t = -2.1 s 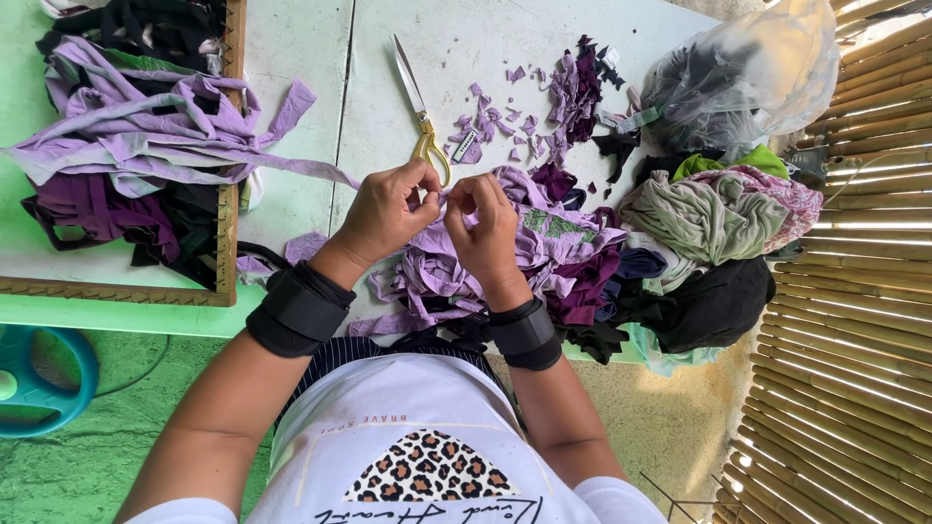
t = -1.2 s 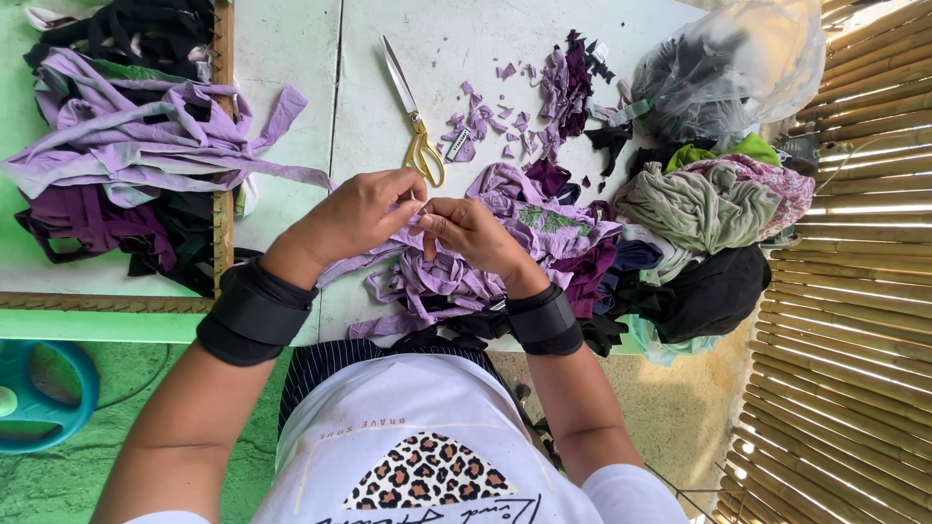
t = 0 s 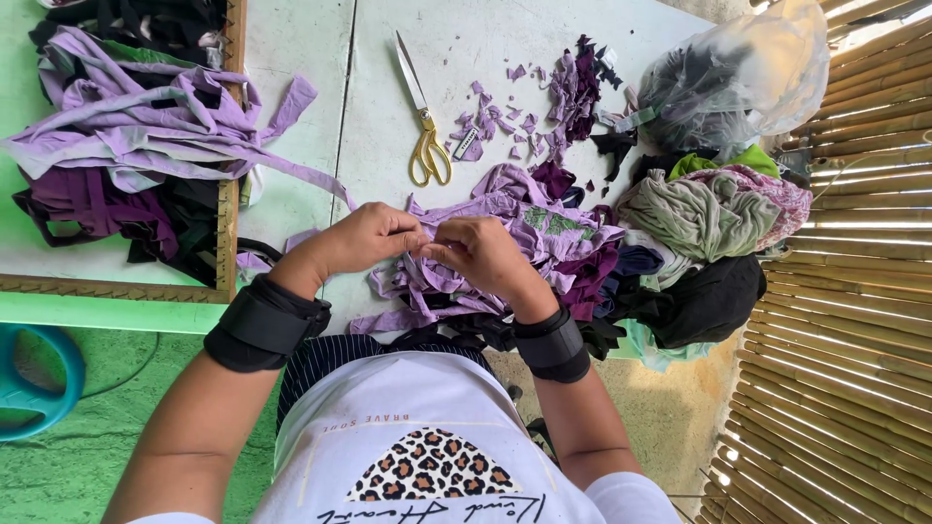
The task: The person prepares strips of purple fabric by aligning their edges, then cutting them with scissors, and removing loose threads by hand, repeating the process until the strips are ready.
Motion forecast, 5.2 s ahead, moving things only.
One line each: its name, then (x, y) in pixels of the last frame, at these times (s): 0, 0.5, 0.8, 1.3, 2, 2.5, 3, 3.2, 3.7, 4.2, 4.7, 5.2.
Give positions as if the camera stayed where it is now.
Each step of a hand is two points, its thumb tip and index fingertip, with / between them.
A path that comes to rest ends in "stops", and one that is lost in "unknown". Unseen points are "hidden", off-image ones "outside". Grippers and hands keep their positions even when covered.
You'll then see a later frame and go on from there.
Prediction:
gold-handled scissors: (424, 118) (424, 118) (424, 118) (424, 118) (424, 119) (421, 132) (446, 189) (452, 188) (465, 195) (477, 138) (466, 123) (455, 195)
long lilac fabric strip with green patch: (344, 195) (344, 204) (340, 198) (337, 196) (316, 200) (273, 165) (322, 161) (334, 154) (342, 165) (351, 176) (332, 176) (331, 164)
left hand: (427, 242)/(423, 249) (424, 254)/(418, 266) (422, 248)/(421, 258) (416, 244)/(416, 252) (359, 233)/(353, 243) (354, 179)/(352, 176) (415, 150)/(411, 148) (429, 153)/(422, 152) (433, 155)/(426, 153) (435, 181)/(456, 163) (431, 178)/(436, 164) (428, 154)/(423, 143)
right hand: (421, 255)/(437, 248) (439, 259)/(467, 266) (431, 247)/(420, 219) (419, 241)/(421, 238) (423, 177)/(431, 158) (433, 184)/(436, 142) (446, 259)/(455, 198) (447, 255)/(457, 198) (458, 249)/(465, 206) (459, 195)/(471, 158) (438, 178)/(470, 136) (440, 252)/(462, 206)

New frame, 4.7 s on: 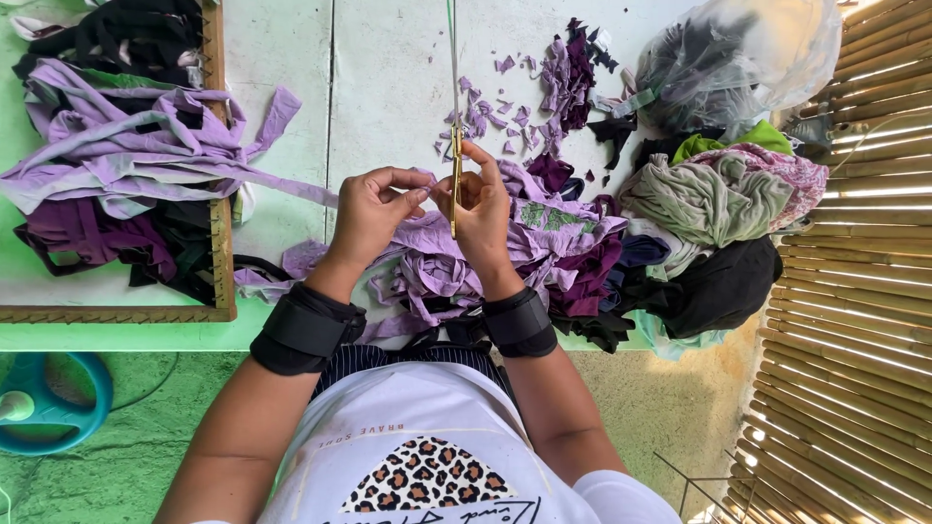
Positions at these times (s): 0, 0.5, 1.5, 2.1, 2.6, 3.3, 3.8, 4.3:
gold-handled scissors: (456, 134) (449, 207) (453, 129) (419, 124) stops
long lilac fabric strip with green patch: (326, 198) (324, 186) (328, 192) (306, 193) (328, 185) (410, 210) (328, 210) (330, 205)
left hand: (424, 192)/(429, 177) (420, 167)/(415, 157) (396, 216)/(389, 201) (377, 200)/(373, 179) unknown
right hand: (432, 190)/(461, 146) (438, 266)/(459, 216) (455, 169)/(460, 132) (393, 170)/(384, 157) (485, 229)/(491, 241) (437, 217)/(437, 233) (468, 247)/(469, 258) (460, 234)/(467, 245)

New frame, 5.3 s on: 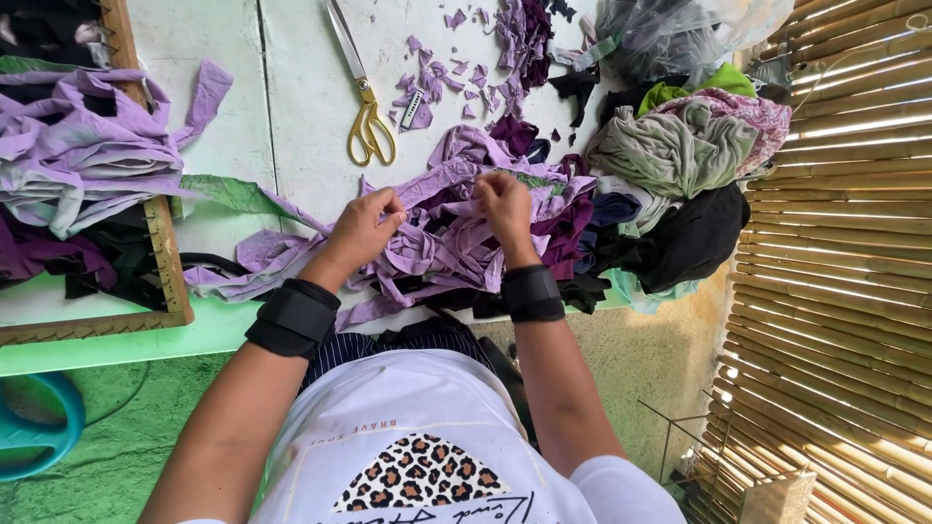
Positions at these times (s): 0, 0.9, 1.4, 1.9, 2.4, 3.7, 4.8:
long lilac fabric strip with green patch: (299, 214) (305, 209) (266, 209) (293, 213) (276, 193) (276, 204) (291, 211)
plain lilac fabric strip: hidden hidden (407, 244) (470, 217) (481, 212) (387, 204) (411, 188)
left hand: (407, 218)/(398, 216) (428, 192)/(421, 187) (255, 132)/(267, 142) (452, 234)/(459, 202) (395, 183)/(397, 188) (377, 187)/(377, 198) (409, 190)/(406, 175)
right hand: (473, 182)/(470, 185) (438, 190)/(445, 162) (461, 246)/(448, 232) (506, 223)/(496, 230) (559, 250)/(561, 242) (394, 202)/(395, 201) (416, 188)/(413, 187)

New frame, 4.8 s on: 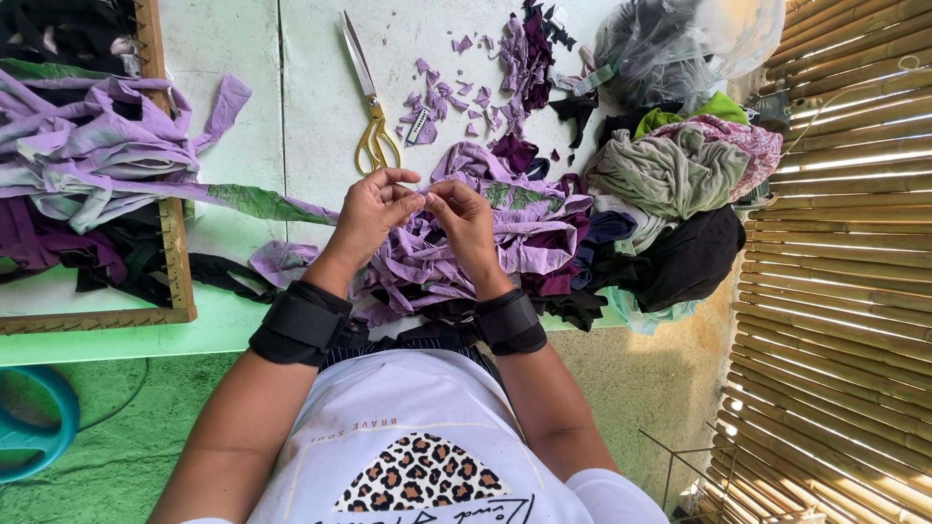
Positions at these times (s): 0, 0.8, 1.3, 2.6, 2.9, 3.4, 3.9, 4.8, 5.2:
long lilac fabric strip with green patch: (306, 211) (300, 208) (297, 207) (299, 195) (300, 182) (289, 207) (293, 205) (289, 208) (289, 200)
plain lilac fabric strip: (422, 196) (415, 201) (411, 209) (421, 203) (417, 201) (404, 211) (404, 213) (406, 220) (408, 219)
left hand: (421, 198)/(419, 184) (408, 189)/(409, 183) (412, 194)/(415, 192) (418, 203)/(414, 198) (415, 190)/(410, 184) (401, 186)/(407, 187) (403, 185)/(408, 189) (406, 205)/(411, 201) (410, 208)/(408, 205)
right hand: (427, 197)/(425, 196) (426, 195)/(427, 199) (417, 209)/(419, 192) (430, 186)/(429, 187) (423, 187)/(419, 183) (412, 201)/(407, 192) (412, 226)/(406, 217) (415, 207)/(416, 194) (421, 202)/(420, 198)

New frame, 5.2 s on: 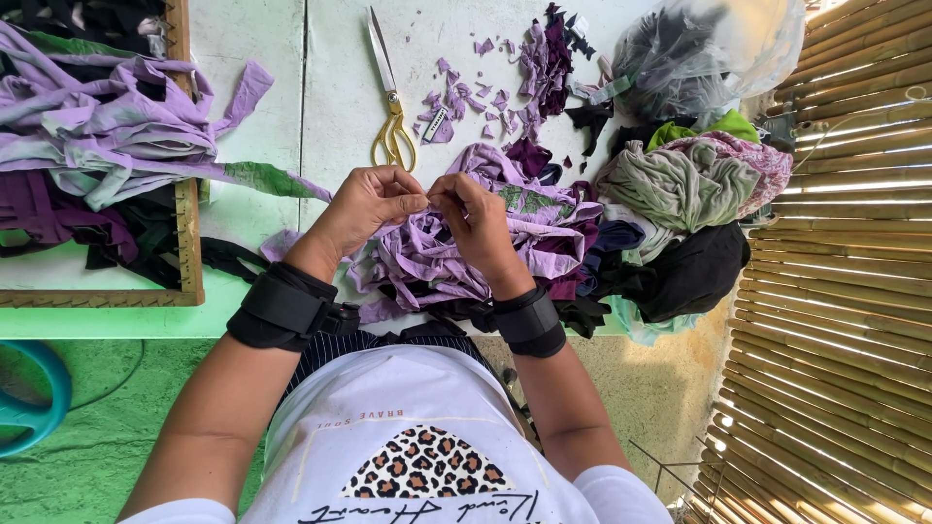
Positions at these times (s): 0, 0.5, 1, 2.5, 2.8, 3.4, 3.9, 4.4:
left hand: (424, 203)/(423, 200) (419, 188)/(418, 186) (425, 182)/(421, 178) (426, 185)/(419, 187) (423, 188)/(424, 192) (424, 191)/(424, 190) (422, 193)/(415, 188) (427, 202)/(420, 190)
right hand: (436, 197)/(436, 193) (430, 190)/(428, 185) (429, 184)/(433, 181) (432, 195)/(434, 185) (432, 194)/(435, 187) (440, 193)/(447, 190) (439, 206)/(444, 203) (428, 207)/(417, 221)

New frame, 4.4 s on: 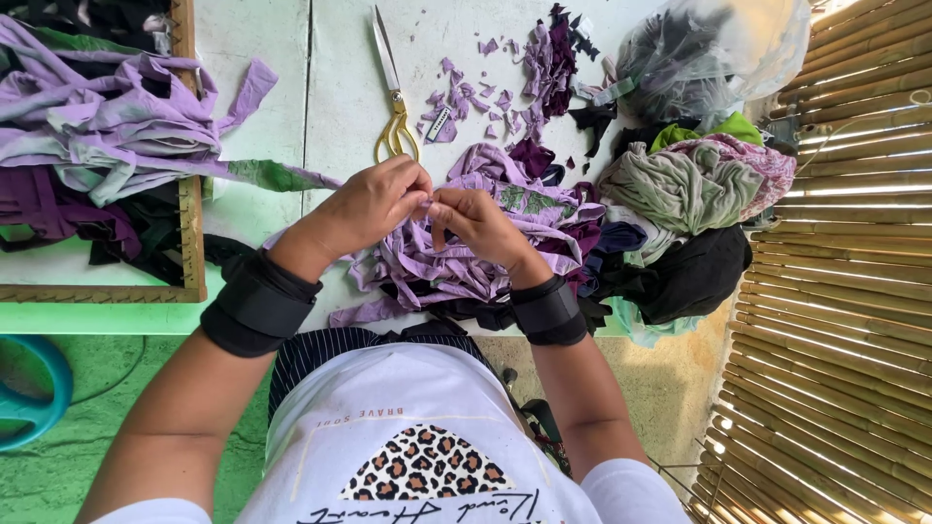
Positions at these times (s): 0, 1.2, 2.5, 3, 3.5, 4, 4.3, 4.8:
gold-handled scissors: (396, 102) (396, 102) (403, 107) (436, 161) (449, 193) (458, 195) (469, 164) (454, 124)
long lilac fabric strip with green patch: (312, 179) (307, 185) (267, 193) (274, 165) (311, 164) (308, 175) stops
plain lilac fabric strip: (425, 213) (418, 233) (367, 226) (389, 182) (420, 184) (417, 176) (398, 198) (427, 184)
left hand: (427, 201)/(420, 188) (418, 238)/(412, 238) (320, 226)/(318, 221) (371, 151)/(370, 149) (420, 157)/(418, 152) (412, 155)/(405, 151) (408, 166)/(418, 159) (417, 180)/(428, 161)
right hand: (429, 206)/(417, 220) (415, 248)/(428, 231) (398, 159)/(412, 131) (438, 223)/(445, 166) (451, 253)/(456, 198) (459, 249)/(466, 200) (458, 213)/(465, 179) (427, 177)/(455, 134)

